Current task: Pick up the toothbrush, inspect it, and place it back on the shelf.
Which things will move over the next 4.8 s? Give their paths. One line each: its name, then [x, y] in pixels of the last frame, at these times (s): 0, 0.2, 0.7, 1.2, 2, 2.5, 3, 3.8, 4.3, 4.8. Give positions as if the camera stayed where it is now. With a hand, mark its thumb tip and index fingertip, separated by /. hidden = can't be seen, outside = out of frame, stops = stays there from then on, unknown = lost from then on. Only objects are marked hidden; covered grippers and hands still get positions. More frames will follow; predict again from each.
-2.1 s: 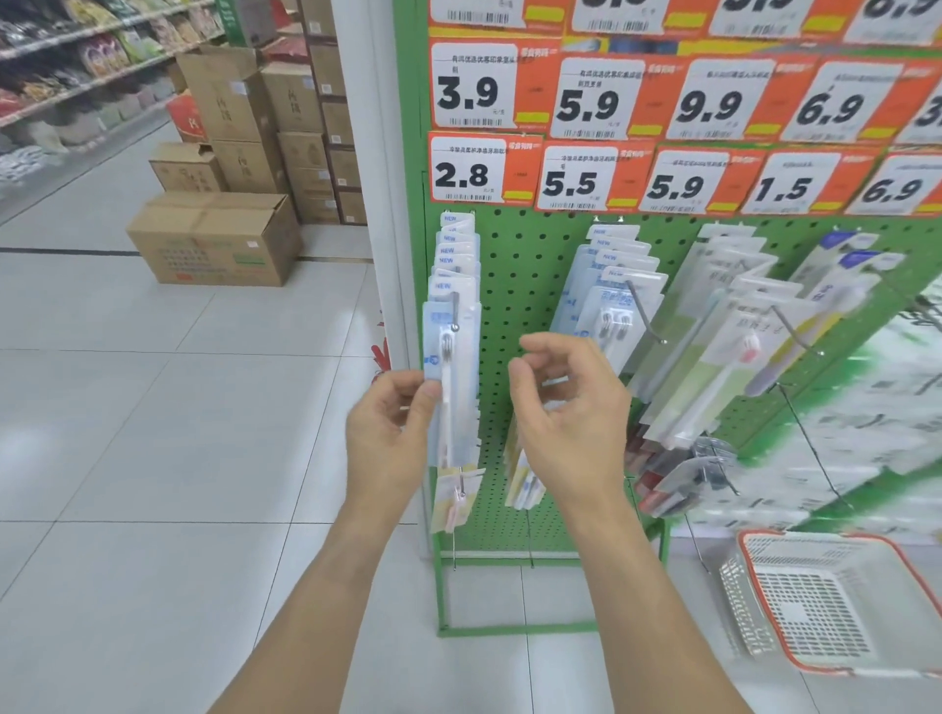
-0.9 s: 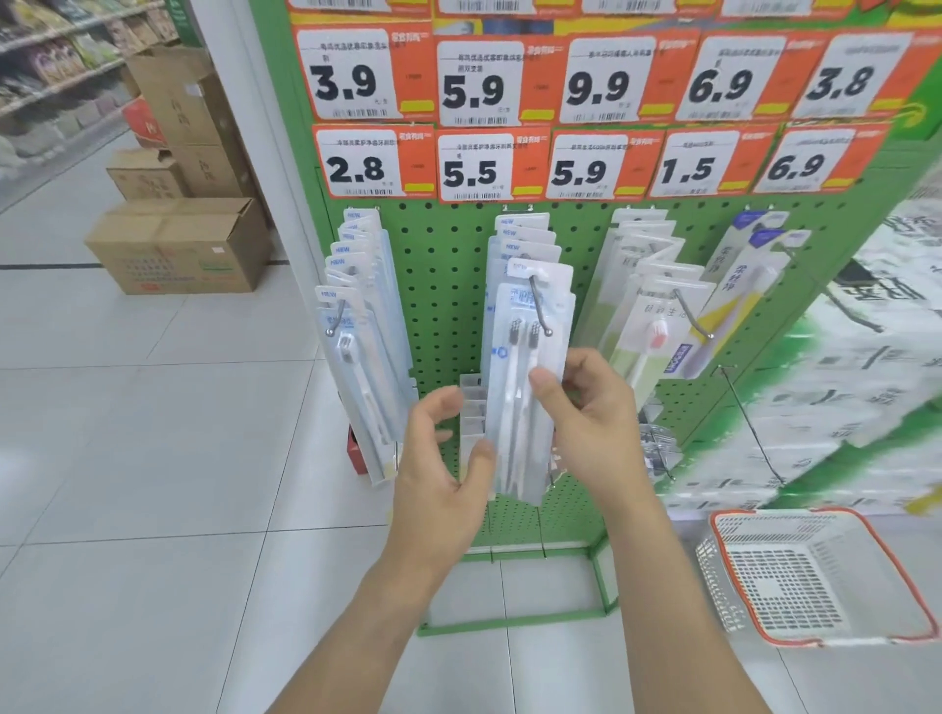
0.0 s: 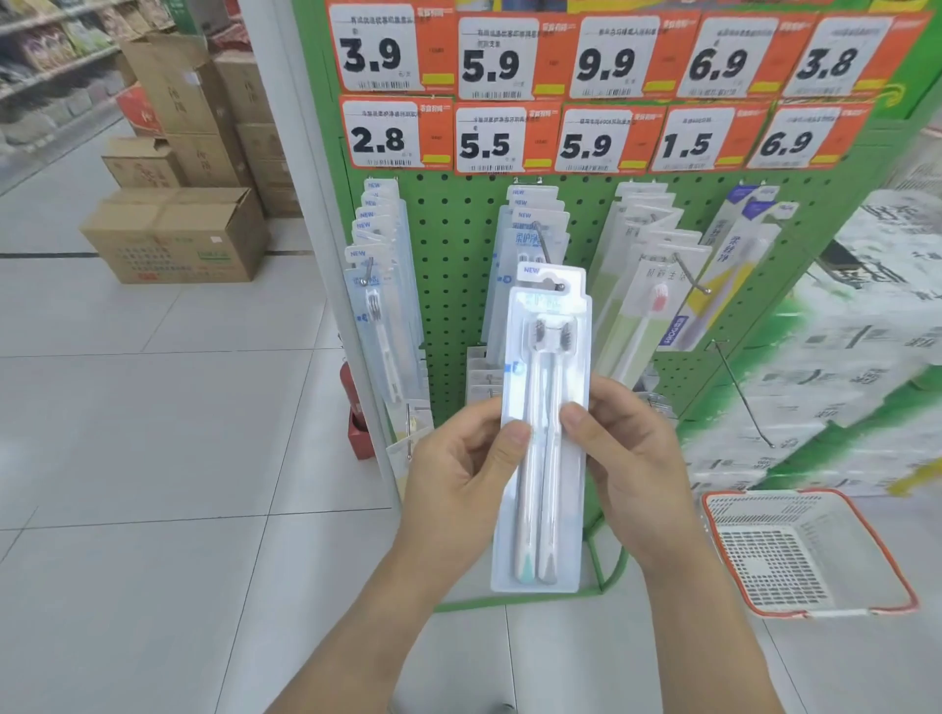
light blue twin toothbrush pack: [542, 433] [545, 427] [538, 388] [554, 383] [529, 513] [502, 517] [513, 481] [521, 490] [488, 513] [516, 457]
left hand: [520, 425]/[537, 396] [529, 419]/[546, 392] [516, 407]/[528, 380] [525, 403]/[536, 381] [509, 478]/[553, 492] [496, 507]/[514, 493] [471, 532]/[473, 518] [469, 519]/[485, 532] [489, 500]/[517, 520] [491, 496]/[509, 525]
right hand: [565, 408]/[554, 376] [572, 403]/[552, 372] [552, 387]/[538, 368] [560, 384]/[555, 371] [518, 424]/[528, 418] [524, 436]/[516, 423] [547, 444]/[562, 420] [550, 435]/[558, 426] [486, 490]/[495, 435] [517, 439]/[503, 466]

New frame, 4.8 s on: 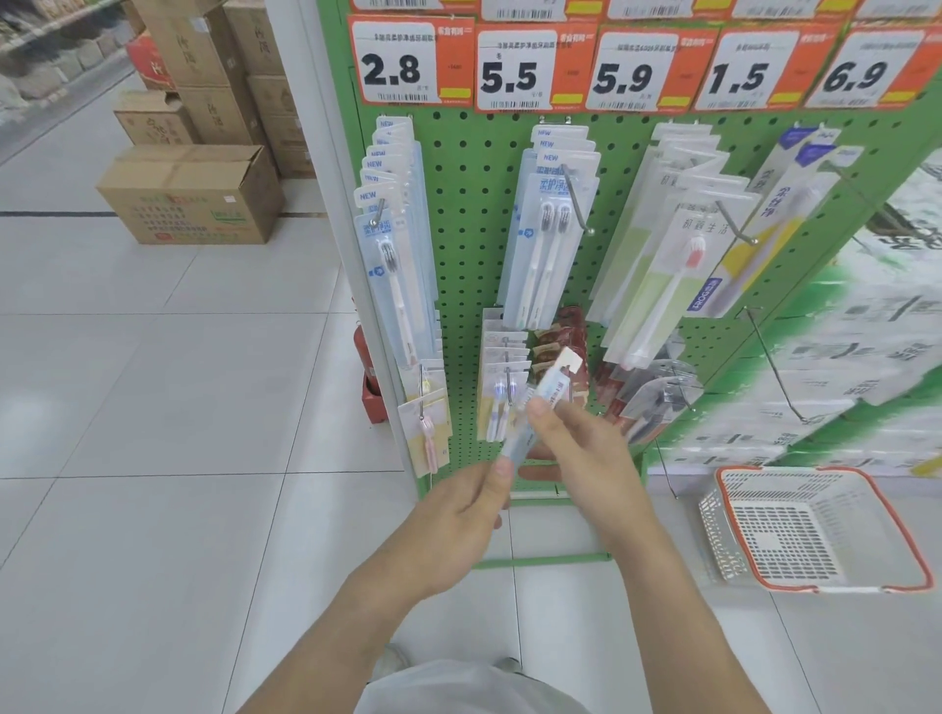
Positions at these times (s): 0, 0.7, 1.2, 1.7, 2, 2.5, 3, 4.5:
light blue twin toothbrush pack: [530, 420] [560, 432] [590, 372] [580, 348] [562, 323] [550, 296] [546, 291] [551, 273]
light blue twin toothbrush pack: [546, 243] [546, 243] [546, 243] [546, 243] [546, 243] [546, 243] [558, 186] [623, 360]
left hand: [503, 458]/[521, 489] [516, 479]/[526, 476] [546, 433]/[542, 449] [556, 400]/[543, 417] [532, 380]/[539, 372] [521, 335]/[528, 328] [514, 327]/[521, 329] [514, 334]/[493, 303]
right hand: [532, 400]/[516, 429] [599, 380]/[572, 372] [602, 334]/[590, 317] [579, 296]/[572, 283] [568, 278]/[564, 274] [601, 232]/[606, 197] [584, 177]/[594, 182] [667, 292]/[674, 300]

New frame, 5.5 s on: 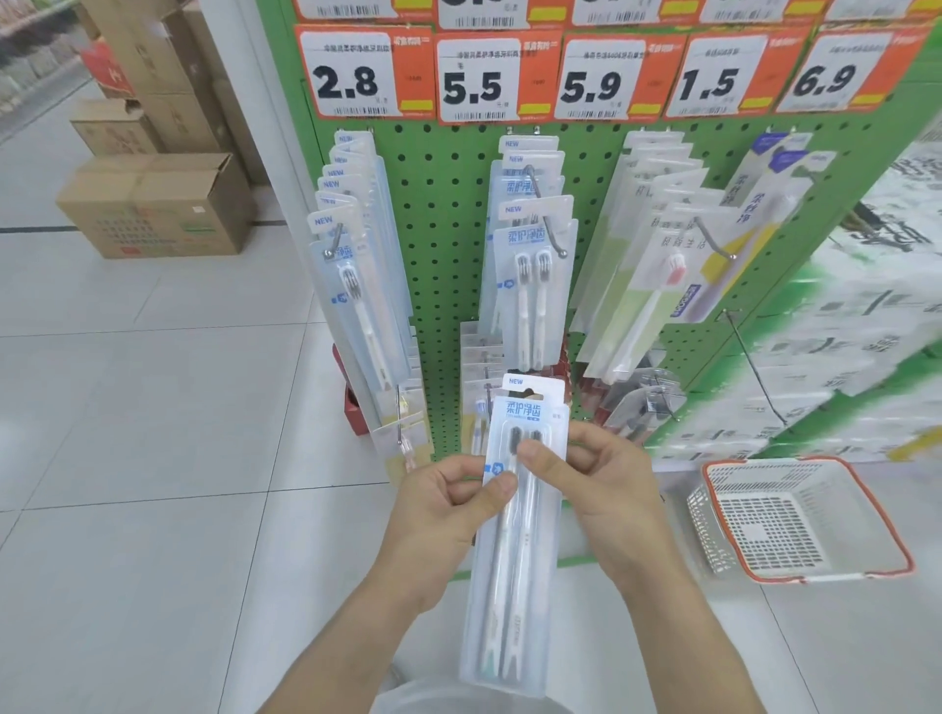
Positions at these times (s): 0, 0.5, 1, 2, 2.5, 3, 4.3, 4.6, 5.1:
light blue twin toothbrush pack: [531, 291] [531, 291] [531, 291] [531, 291] [531, 291] [531, 291] [520, 304] [512, 301] [496, 307]
light blue twin toothbrush pack: [517, 530] [528, 507] [522, 510] [548, 516] [543, 511] [552, 457] [638, 336] [618, 323] [570, 287]
left hand: [523, 473]/[513, 470] [516, 528]/[537, 540] [485, 494]/[554, 552] [518, 533]/[504, 556] [496, 509]/[511, 533] [524, 492]/[499, 438] [546, 290]/[484, 218] [542, 281]/[531, 245] [523, 278]/[510, 244]
right hand: [526, 450]/[525, 430] [574, 407]/[554, 419] [580, 428]/[559, 420] [604, 408]/[575, 421] [609, 420]/[581, 420] [559, 466]/[571, 421] [609, 338]/[625, 317] [605, 317]/[640, 279] [559, 270]/[579, 227]

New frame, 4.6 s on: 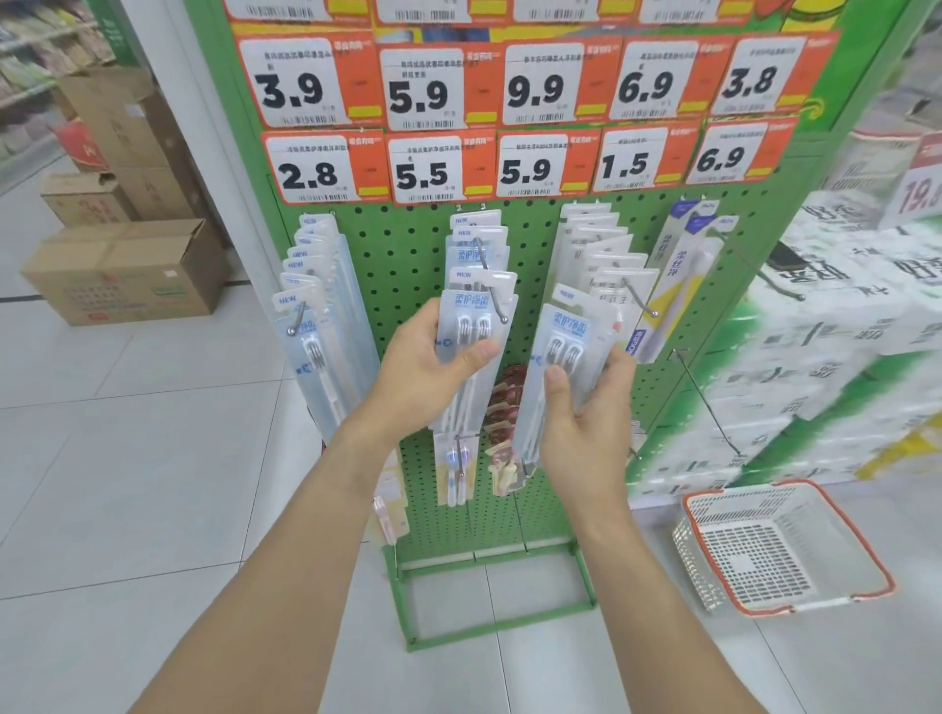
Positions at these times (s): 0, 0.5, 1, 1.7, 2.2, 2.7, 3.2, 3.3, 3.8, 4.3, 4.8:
light blue twin toothbrush pack: [559, 375] [517, 345] [493, 355] hidden hidden hidden hidden hidden hidden hidden hidden
light blue twin toothbrush pack: hidden hidden hidden hidden hidden [476, 238] [502, 261] [512, 268] [529, 301] [531, 395] [472, 588]
left hand: [494, 338]/[482, 306] [475, 338]/[463, 306] [477, 338]/[454, 299] [494, 340]/[458, 283] [493, 339]/[473, 302] [492, 337]/[470, 300] [492, 333]/[463, 296] [494, 333]/[462, 296] [498, 341]/[464, 303] [440, 378]/[416, 338] [501, 500]/[498, 490]
right hand: [553, 368]/[582, 332] [509, 327]/[524, 288] [489, 331]/[483, 277] [532, 295]/[515, 280] [513, 236]/[497, 212] [504, 226]/[496, 216] [512, 235]/[509, 220] [521, 240]/[515, 225] [557, 260]/[542, 249] [570, 353]/[565, 355] [532, 462]/[542, 447]

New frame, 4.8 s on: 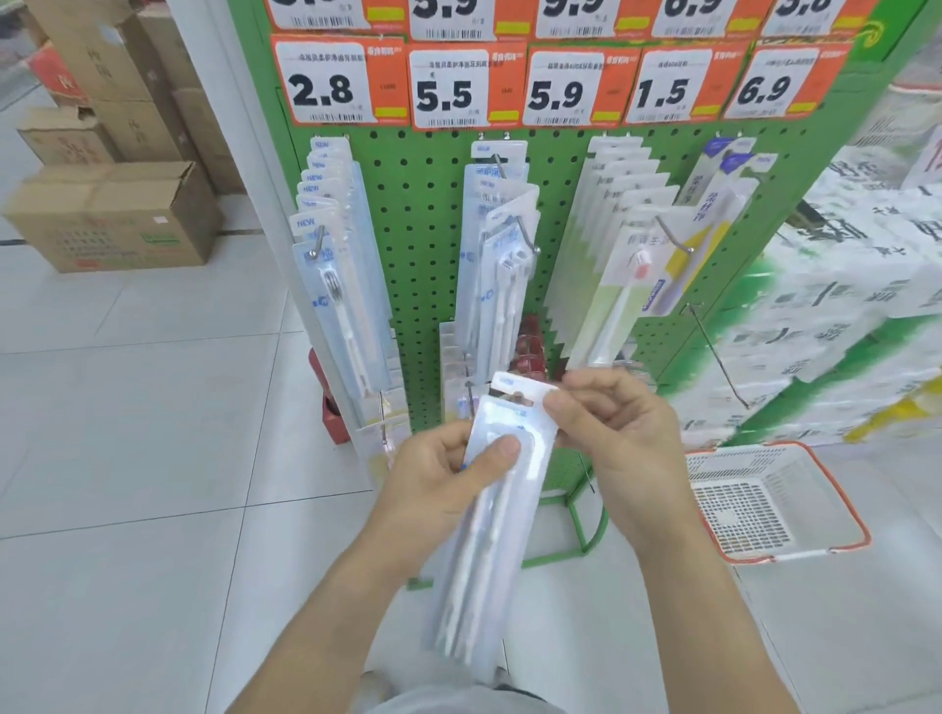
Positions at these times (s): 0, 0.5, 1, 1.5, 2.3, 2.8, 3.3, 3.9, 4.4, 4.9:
light blue twin toothbrush pack: [492, 523] [449, 539] [439, 511] [446, 510] [464, 524] [461, 533] [466, 530] [457, 537] [478, 471] [535, 425]
left hand: [521, 440]/[516, 432] [418, 444]/[432, 451] [418, 474]/[422, 450] [423, 471]/[430, 451] [435, 452]/[445, 438] [393, 444]/[429, 458] [393, 452]/[425, 455] [417, 450]/[413, 445] [473, 430]/[473, 405] [541, 394]/[541, 360]
right hand: [554, 403]/[563, 389] [444, 577]/[428, 539] [459, 599]/[446, 571] [481, 526]/[456, 567] [457, 523]/[493, 531] [488, 534]/[479, 533] [486, 523]/[492, 535] [458, 574]/[444, 527] [456, 552]/[501, 479] [565, 396]/[570, 371]

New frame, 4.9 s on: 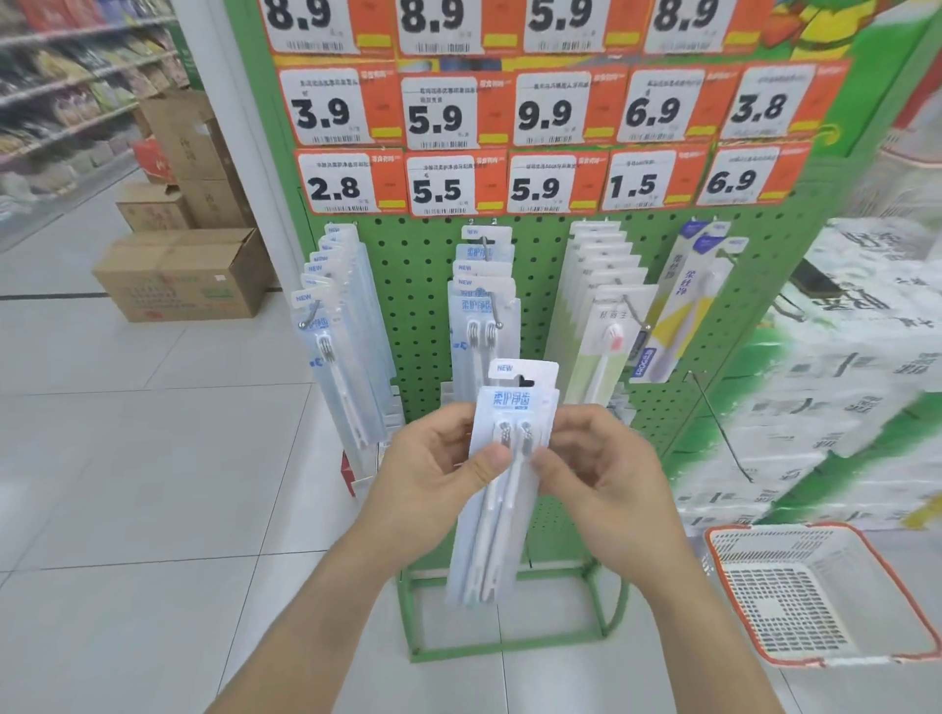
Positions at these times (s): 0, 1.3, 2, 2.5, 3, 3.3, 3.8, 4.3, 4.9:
light blue twin toothbrush pack: [483, 346] [469, 351] [462, 356] [483, 344] [477, 344] [481, 346] [482, 344] [484, 346] [472, 344]
light blue twin toothbrush pack: [500, 478] [530, 326] [499, 352] hidden hidden hidden hidden hidden hidden
light blue twin toothbrush pack: [483, 250] [483, 250] [483, 250] [483, 250] [483, 250] [486, 243] [497, 238] [525, 284] [534, 281]
left hand: [505, 449]/[510, 416] [495, 336]/[474, 287] [492, 334]/[474, 288] [507, 334]/[453, 267] [503, 328]/[453, 267] [502, 331]/[461, 276] [500, 331]/[455, 272] [492, 327]/[460, 275] [438, 307]/[418, 250]
right hand: [534, 452]/[537, 428] [553, 318]/[557, 302] [518, 319]/[508, 296] [528, 301]/[506, 292] [525, 172]/[503, 166] [518, 233]/[499, 222] [510, 214]/[499, 214] [531, 202]/[513, 193] [558, 187]/[548, 174]

